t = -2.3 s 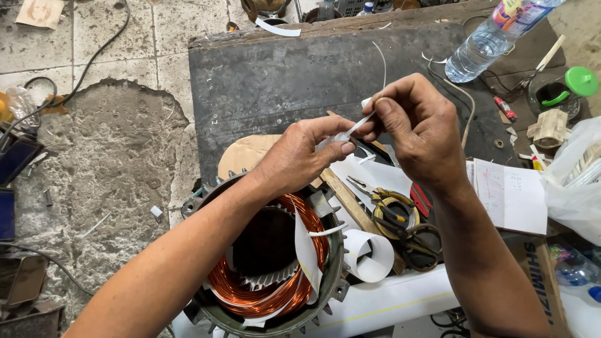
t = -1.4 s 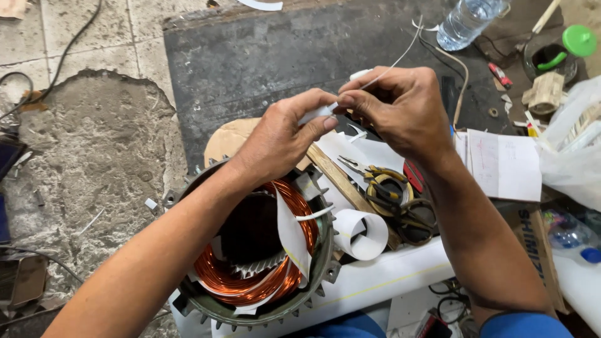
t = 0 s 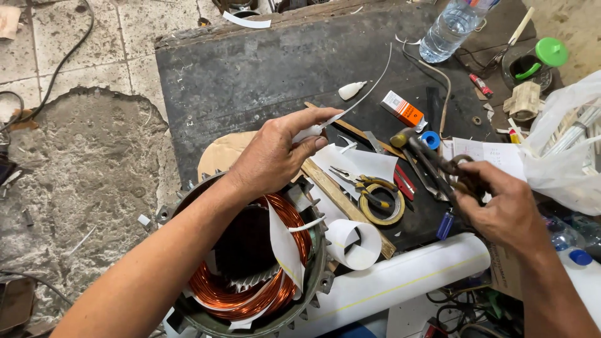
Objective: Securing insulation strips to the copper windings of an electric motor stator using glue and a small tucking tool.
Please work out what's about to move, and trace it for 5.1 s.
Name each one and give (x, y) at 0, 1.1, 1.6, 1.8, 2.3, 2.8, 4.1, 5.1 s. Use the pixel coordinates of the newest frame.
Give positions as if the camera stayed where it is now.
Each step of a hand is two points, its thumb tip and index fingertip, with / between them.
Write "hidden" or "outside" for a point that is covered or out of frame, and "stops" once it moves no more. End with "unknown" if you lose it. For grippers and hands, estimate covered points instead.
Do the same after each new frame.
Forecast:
large dark metal scissors: (454, 178) (447, 131) (442, 181) (419, 196) (415, 202) stops
small orange and white carton: (404, 110) (404, 110) (404, 110) (404, 110) (404, 110) (400, 99) (346, 119) (355, 127)
left hand: (324, 139)/(344, 115) (328, 147)/(348, 126) (329, 142)/(348, 122) (329, 142)/(346, 125) (328, 136)/(340, 119) (325, 133)/(334, 119) (340, 150)/(337, 126) (346, 155)/(340, 130)
right hand: (459, 195)/(454, 168) (421, 155)/(467, 163) (440, 185)/(424, 203) (405, 202)/(431, 213) (432, 158)/(434, 157) (409, 108)/(410, 96) (423, 151)/(421, 131) (355, 167)/(360, 166)

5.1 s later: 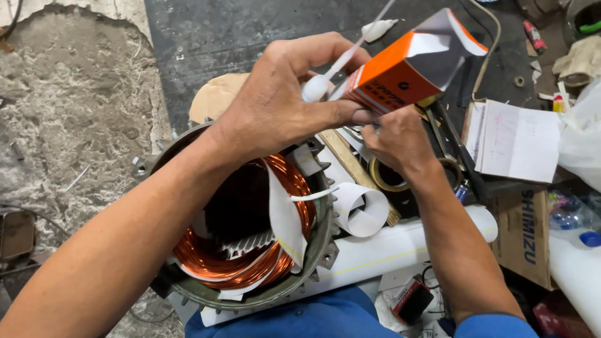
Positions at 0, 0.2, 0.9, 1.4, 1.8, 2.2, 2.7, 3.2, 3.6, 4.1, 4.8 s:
white glue bottle with long thin nozzle: (315, 88) (314, 89) (309, 88) (311, 86) (309, 89) (310, 85) (314, 82) (315, 84) (309, 81) stops
small orange and white carton: (408, 70) (417, 68) (409, 67) (412, 69) (405, 76) (406, 66) (404, 66) (399, 76) (394, 67) (390, 66) (384, 71)
small mallet with yellowish head: (427, 100) (427, 100) (488, 56) (452, 73) (425, 86) (404, 96) stops
left hand: (375, 112)/(371, 77) (369, 117)/(370, 83) (363, 116)/(359, 81) (366, 115)/(372, 78) (367, 115)/(376, 83) (366, 110)/(375, 75) (368, 105)/(375, 73) (370, 111)/(371, 79) (364, 104)/(367, 70) (365, 104)/(369, 74) (364, 105)/(360, 69)
right hand: (371, 126)/(376, 125) (358, 117)/(360, 116) (489, 91)/(489, 84) (446, 90)/(446, 77) (452, 81)/(446, 70) (462, 40)/(458, 31) (447, 99)/(477, 85) (430, 108)/outside (472, 46)/(468, 38) (393, 92)/(384, 88) (420, 61)/(425, 56)

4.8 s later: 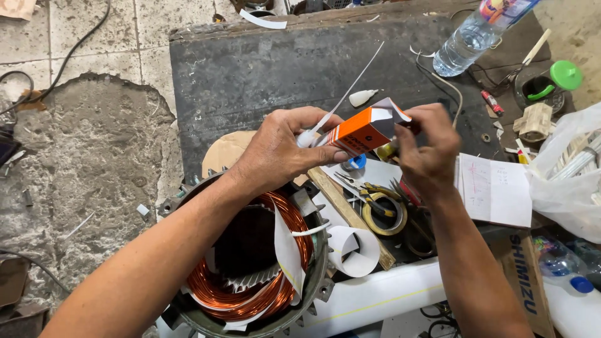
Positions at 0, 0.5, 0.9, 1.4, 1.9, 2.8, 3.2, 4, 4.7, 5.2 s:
white glue bottle with long thin nozzle: (306, 139) (310, 141) (305, 138) (298, 132) (328, 178) (394, 278) outside outside (285, 326) (284, 325)
small orange and white carton: (364, 131) (361, 131) (400, 113) (507, 138) stops
motor stator with copper windings: (244, 255) (244, 255) (244, 255) (244, 255) (244, 255) (240, 262) (262, 239) (269, 245) stops
left hand: (350, 155)/(346, 129) (352, 158)/(353, 135) (347, 154)/(349, 114) (338, 127)/(340, 135) (335, 113)/(395, 112) (281, 199)/(275, 199) (280, 190)/(284, 191) (273, 183)/(267, 184) (275, 183)/(259, 187) (276, 184)/(254, 188)
right hand: (396, 122)/(399, 119) (391, 133)/(395, 122) (428, 118)/(437, 110) (506, 126)/(536, 112) (311, 214)/(357, 151) (377, 293)/(402, 254) outside/(396, 328) outside/(289, 330) outside/(281, 316) (291, 337)/(282, 320)

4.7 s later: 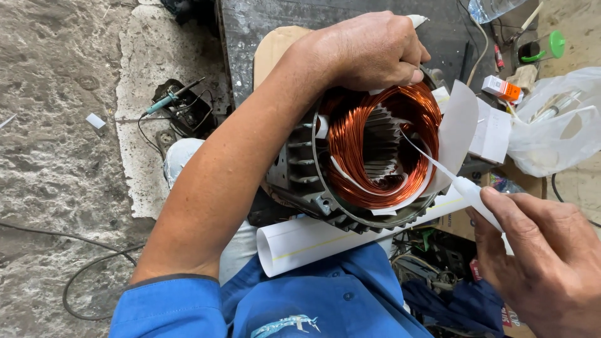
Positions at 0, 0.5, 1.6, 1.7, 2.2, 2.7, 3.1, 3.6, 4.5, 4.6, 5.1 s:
white glue bottle with long thin nozzle: (476, 199) (477, 198) (476, 196) (476, 194) (476, 194) (478, 193) (478, 192) (485, 197) (500, 108) (483, 81) (451, 57)
motor stator with copper windings: (371, 148) (372, 148) (371, 149) (371, 150) (371, 149) (371, 149) (372, 149) (374, 149) (393, 142) (396, 142) (410, 136)
left hand: (414, 77)/(385, 82) (414, 78)/(382, 81) (412, 79)/(383, 81) (412, 81)/(386, 83) (411, 80)/(383, 80) (411, 78)/(379, 80) (411, 78)/(385, 81) (414, 78)/(394, 85) (414, 109)/(428, 77) (419, 110)/(432, 80) (420, 97)/(436, 77)
right hand: (478, 215)/(488, 187) (479, 209)/(485, 191) (479, 206)/(487, 188) (477, 205)/(484, 189) (480, 204)/(487, 188) (484, 204)/(490, 184) (480, 200)/(487, 184) (486, 202)/(496, 190) (500, 108)/(502, 99) (483, 83)/(489, 77) (446, 58)/(454, 50)

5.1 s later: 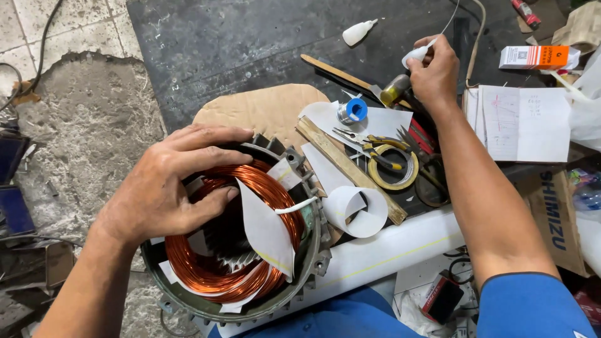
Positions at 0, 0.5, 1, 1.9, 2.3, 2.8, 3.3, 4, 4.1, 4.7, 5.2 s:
motor stator with copper windings: (233, 230) (236, 224) (238, 226) (233, 237) (227, 241) (220, 242) (235, 235) (236, 231) stops
curled white insulation paper strip: (355, 211) (355, 211) (353, 213) (497, 222) (420, 233) (429, 221) (408, 263) (402, 253) (391, 235) (367, 265) (366, 304)
left hand: (230, 192)/(252, 161) (236, 186)/(253, 160) (234, 184)/(251, 160) (232, 193)/(257, 168) (208, 186)/(231, 161) (178, 184)/(207, 162) (230, 194)/(252, 170) (253, 186)/(274, 179) (249, 182)/(269, 175) (236, 190)/(273, 178) (347, 255)/(390, 139)
right hand: (411, 59)/(417, 47) (425, 68)/(430, 38) (365, 196)/(362, 190) (488, 176)/(460, 195) (438, 206)/(426, 192) (448, 178)/(438, 200) (426, 215)/(415, 198) (405, 218)/(407, 204) (406, 218)/(399, 196) (379, 213)/(379, 178) (376, 195)/(366, 171)

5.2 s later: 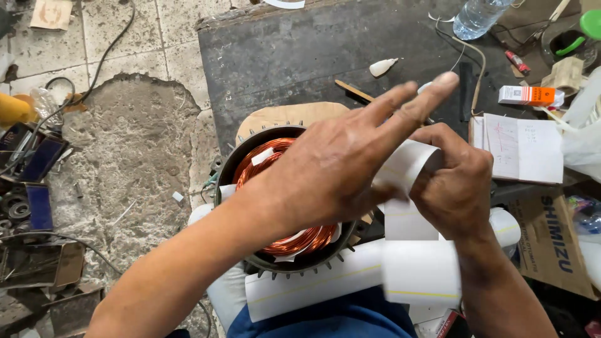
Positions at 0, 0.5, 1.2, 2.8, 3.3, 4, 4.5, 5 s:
curled white insulation paper strip: (413, 221) (329, 67) (230, 63) (257, 119) (286, 113) (283, 110) (286, 108) (273, 117)
left hand: (392, 200)/(444, 79) outside (100, 33)/(110, 46) (169, 96)/(175, 101) (329, 154)/(339, 172) (320, 198)/(321, 208) (319, 207)/(322, 203) (326, 203)/(326, 199)
right hand: (412, 162)/(406, 141) (410, 191)/(407, 174) (371, 179)/(359, 150) (349, 172)/(351, 183) (360, 162)/(367, 181) (353, 161)/(341, 153) (353, 155)/(346, 155) (333, 166)/(331, 162)

